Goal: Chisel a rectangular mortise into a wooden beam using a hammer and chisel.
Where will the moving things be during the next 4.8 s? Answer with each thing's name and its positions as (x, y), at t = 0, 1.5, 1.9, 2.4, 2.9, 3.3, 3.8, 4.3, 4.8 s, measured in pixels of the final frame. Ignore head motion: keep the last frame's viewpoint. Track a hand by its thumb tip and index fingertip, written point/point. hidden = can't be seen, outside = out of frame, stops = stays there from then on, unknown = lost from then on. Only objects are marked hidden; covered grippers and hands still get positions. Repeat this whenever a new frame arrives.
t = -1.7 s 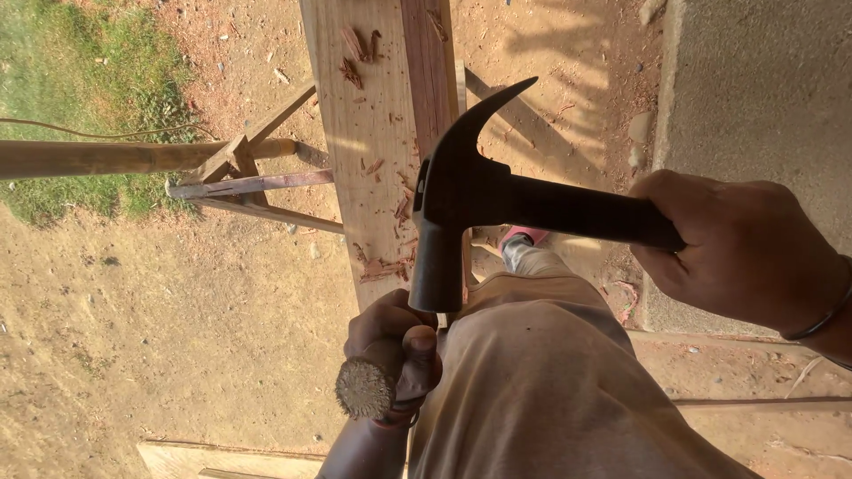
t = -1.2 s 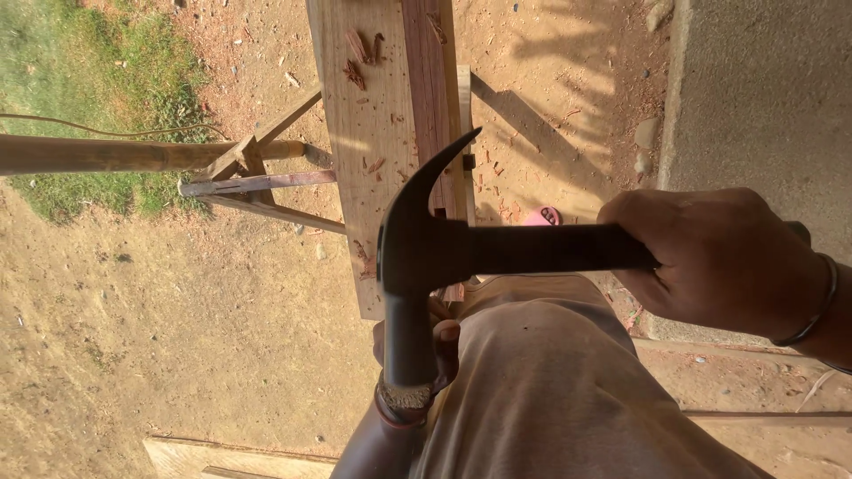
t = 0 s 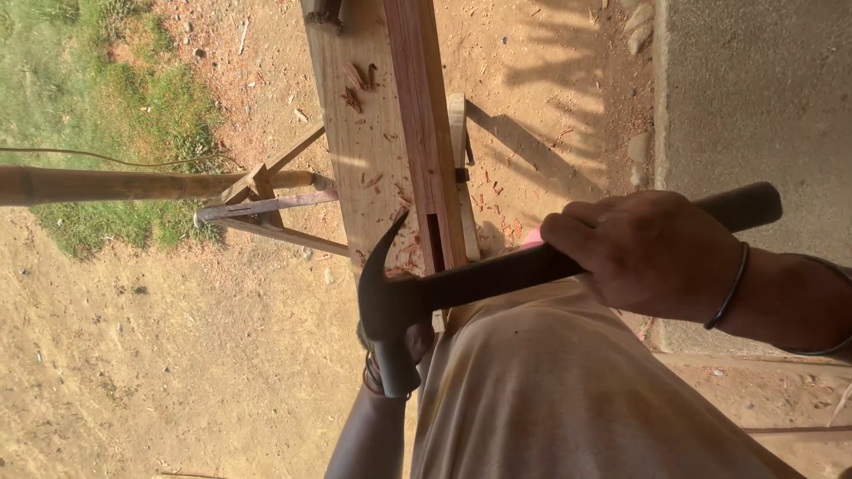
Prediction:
black claw hammer: (493, 277) (490, 338) (501, 307) (656, 288) (645, 275) (637, 193) (520, 276) (513, 273) (504, 286)
chisel with mushroomed wooden handle: hidden (425, 330) (415, 310) (401, 281) (454, 263) (443, 261) (436, 282) (441, 275) (430, 275)
left hand: (424, 279)/(399, 240) (462, 296)/(447, 301) (447, 295)/(429, 253) (434, 280)/(437, 277) (496, 267)/(482, 268) (483, 262)/(466, 274) (473, 274)/(470, 251) (476, 272)/(468, 239) (462, 263)/(456, 231)
right hand: (556, 258)/(556, 242) (565, 384)/(562, 313) (561, 344)/(559, 289) (641, 308)/(645, 312) (634, 323)/(642, 310) (665, 339)/(692, 282) (609, 394)/(623, 323) (595, 386)/(618, 326) (576, 379)/(603, 324)

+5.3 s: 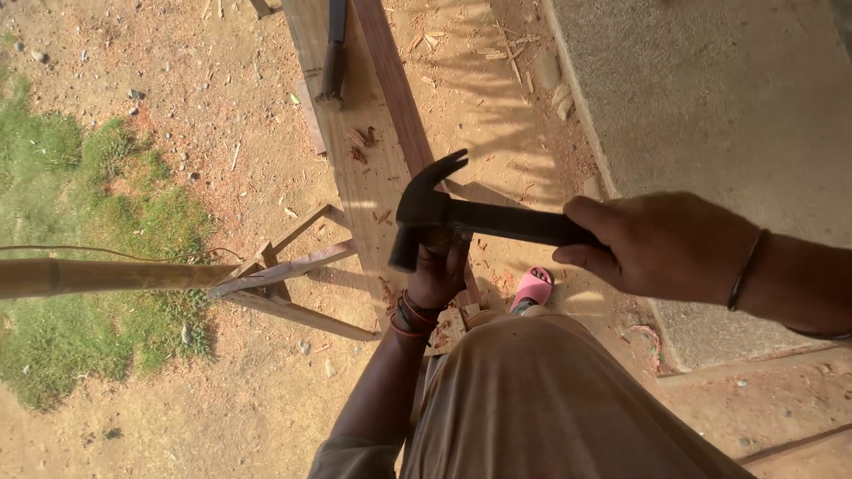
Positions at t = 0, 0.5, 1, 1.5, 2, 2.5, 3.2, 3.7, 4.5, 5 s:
black claw hammer: (499, 221) (510, 227) (593, 222) (603, 251) (611, 243) (610, 247) (615, 171) (545, 222) (529, 210) (514, 250)
chisel with mushroomed wooden handle: (438, 245) (445, 239) (438, 215) (457, 208) (458, 201) (454, 210) (461, 250) (469, 247) (464, 254) (461, 258)
left hand: (466, 218)/(452, 203) (475, 214)/(466, 199) (442, 217)/(457, 219) (448, 206)/(466, 222) (462, 208)/(474, 219) (463, 221)/(475, 219) (465, 258)/(477, 236) (467, 250)/(477, 228) (468, 243)/(472, 216) (457, 261)/(470, 236)
right hand: (562, 267)/(581, 233) (569, 284)/(580, 254) (614, 252)/(619, 254) (615, 278)/(618, 278) (620, 269)/(627, 271) (621, 275)/(629, 275) (669, 280)/(673, 230) (617, 297)/(634, 248) (617, 298)/(627, 241) (578, 309)/(589, 262)

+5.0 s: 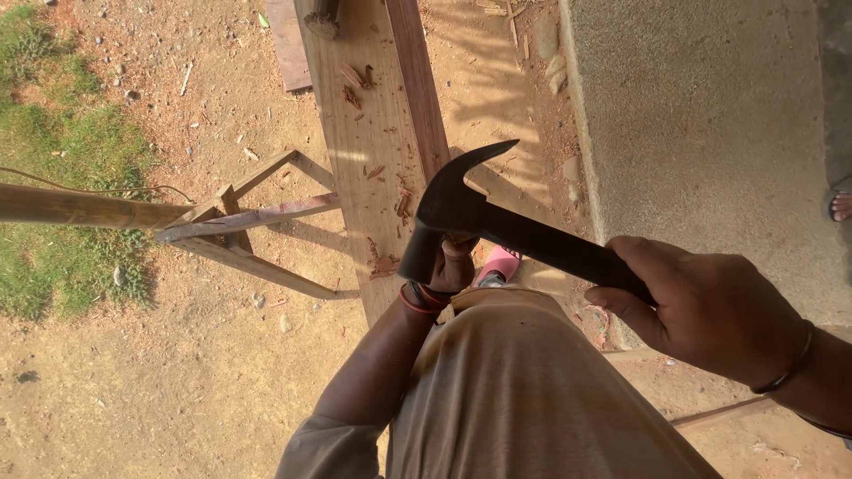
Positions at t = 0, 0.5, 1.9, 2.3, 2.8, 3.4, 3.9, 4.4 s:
black claw hammer: (526, 237) outside (547, 214) (834, 208) (602, 145) (603, 312) (607, 303) (596, 294)
chisel with mushroomed wooden handle: (459, 239) (463, 227) (467, 235) (465, 228) (471, 230) (453, 169) (438, 129) (431, 140)
left hand: (456, 243)/(470, 217) (463, 237)/(479, 217) (470, 244)/(487, 210) (467, 242)/(474, 215) (476, 252)/(486, 222) (450, 179)/(469, 180) (432, 120)/(459, 125) (421, 139)/(446, 142)
right hand: (591, 306)/(606, 258) outside (608, 286)/(627, 262) (822, 152)/(791, 158) (633, 220)/(639, 207) (602, 327)/(618, 357) (605, 316)/(618, 345) (595, 307)/(614, 334)

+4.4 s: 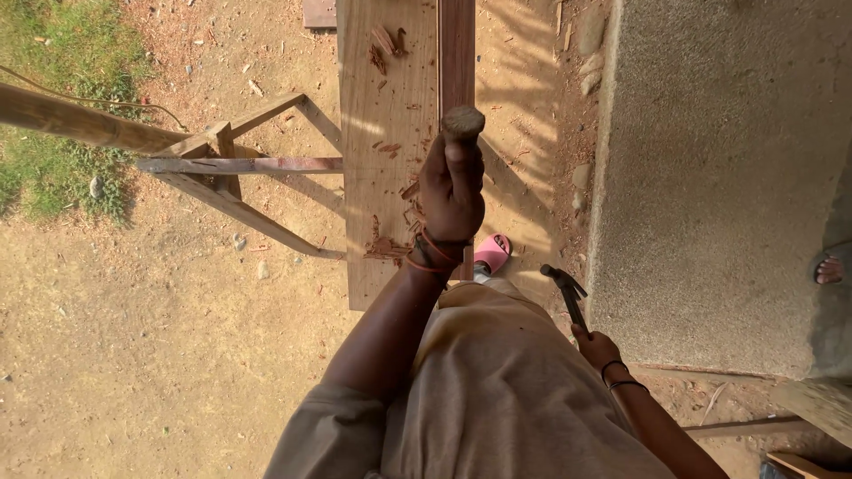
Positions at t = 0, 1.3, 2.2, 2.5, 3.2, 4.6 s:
black claw hammer: (575, 313) (577, 333) (772, 157) (585, 249) (584, 274) (617, 215)
chisel with mushroomed wooden handle: (461, 146) (449, 181) (476, 214) (476, 229) (469, 253) (461, 271)
left hand: (452, 145)/(476, 149) (436, 199)/(469, 196) (467, 233)/(493, 211) (494, 221)/(499, 217) (465, 272)/(485, 225) (483, 252)/(481, 256)
right hand: (571, 325)/(582, 353) (579, 333)/(584, 361) (715, 294)/(733, 270) (646, 334)/(681, 295) (620, 354)/(645, 326) (653, 263)/(648, 250)

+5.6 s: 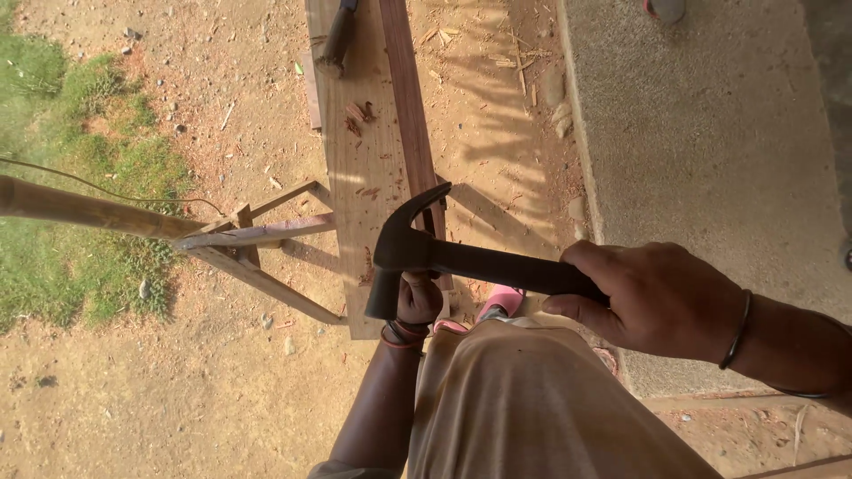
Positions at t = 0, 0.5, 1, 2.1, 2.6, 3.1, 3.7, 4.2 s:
black claw hammer: (479, 263) (467, 214) (670, 143) (527, 235) (618, 345) (612, 276) (602, 283) (606, 265)
chisel with mushroomed wooden handle: (415, 277) (407, 262) (397, 253) (399, 235) (401, 234) (420, 225) (410, 266) (432, 273)
left hand: (414, 269)/(433, 256) (403, 276)/(425, 260) (396, 265)/(417, 247) (398, 251)/(408, 213) (402, 242)/(422, 238) (416, 227)/(437, 219) (416, 238)/(427, 250) (447, 260)/(440, 254)
right hand: (551, 311)/(566, 276) (539, 290)/(564, 259) (609, 180)/(619, 99) (529, 282)/(552, 282) (612, 358)/(625, 370) (604, 290)/(616, 302) (603, 299)/(616, 302) (605, 285)/(619, 288)

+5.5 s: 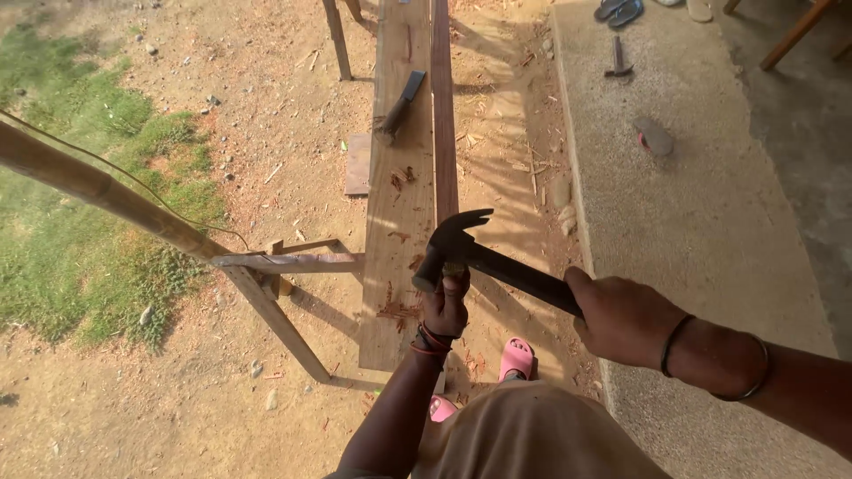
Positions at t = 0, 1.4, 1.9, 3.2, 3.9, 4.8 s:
black claw hammer: (506, 269) (640, 398) (674, 378) (674, 165) (631, 352) (672, 427)
chisel with mushroomed wooden handle: (453, 274) (444, 247) (481, 230) (484, 260) (477, 215) (465, 208)
left hand: (449, 279)/(462, 246) (443, 255)/(459, 250) (486, 235)/(481, 226) (488, 270)/(491, 254) (482, 205)/(485, 219) (456, 179)/(475, 196)
right hand: (582, 322)/(583, 294) (645, 429)/(656, 431) (677, 404)/(689, 407) (643, 236)/(666, 225) (631, 389)/(645, 389) (664, 455)/(675, 464)

